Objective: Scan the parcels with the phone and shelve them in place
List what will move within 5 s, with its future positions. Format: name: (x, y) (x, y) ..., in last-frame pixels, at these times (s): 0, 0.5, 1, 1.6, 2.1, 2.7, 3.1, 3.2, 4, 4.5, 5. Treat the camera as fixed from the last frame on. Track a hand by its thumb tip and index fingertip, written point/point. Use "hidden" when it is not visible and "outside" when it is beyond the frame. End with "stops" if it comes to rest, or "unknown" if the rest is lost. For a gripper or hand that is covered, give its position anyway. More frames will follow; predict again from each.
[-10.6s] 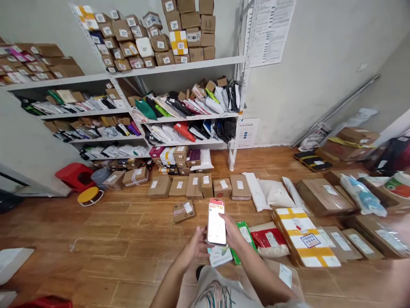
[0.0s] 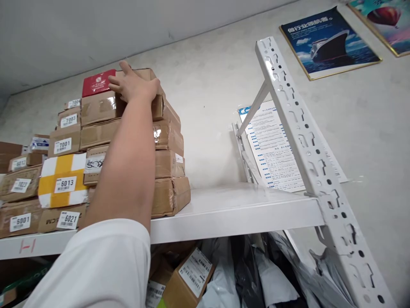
smartphone: hidden hidden (252, 201) (225, 206) stops
small flat cardboard box with white label: (140, 84) (133, 85) (122, 87) (122, 87) (122, 87) (122, 87) (122, 87) (122, 87) (122, 87) (122, 87) (129, 88)
stack of four brown cardboard boxes: (165, 158) (165, 158) (165, 158) (165, 158) (165, 153) (166, 151) (163, 150) (163, 150) (165, 151) (164, 152) (161, 156)
left hand: (158, 83)/(126, 74) (155, 90)/(119, 80) (149, 205)/(123, 172) (165, 208)/(120, 189) (111, 212)/(117, 194) (115, 213)/(117, 208) (113, 212)/(114, 208) (114, 210)/(114, 205) (116, 200)/(119, 171) (115, 183)/(116, 167) (126, 103)/(114, 78)

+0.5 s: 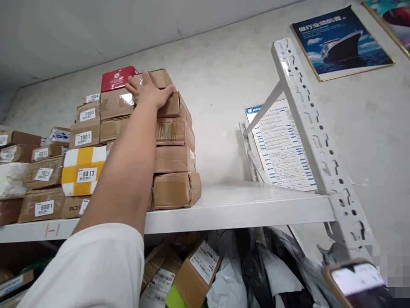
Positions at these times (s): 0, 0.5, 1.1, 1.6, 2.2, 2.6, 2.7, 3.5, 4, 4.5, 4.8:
smartphone: hidden (272, 194) (242, 199) stops
small flat cardboard box with white label: (152, 82) (142, 84) (142, 84) (142, 84) (142, 84) (142, 84) (142, 84) (142, 84) (142, 84) (149, 85) (156, 77)
left hand: (174, 87)/(140, 77) (173, 195)/(148, 164) (184, 199)/(142, 180) (134, 201)/(141, 184) (138, 202)/(140, 197) (136, 201)/(137, 197) (137, 199)/(137, 195) (139, 190)/(141, 163) (140, 174)/(140, 159) (146, 99)/(136, 75) (152, 95)/(143, 70)

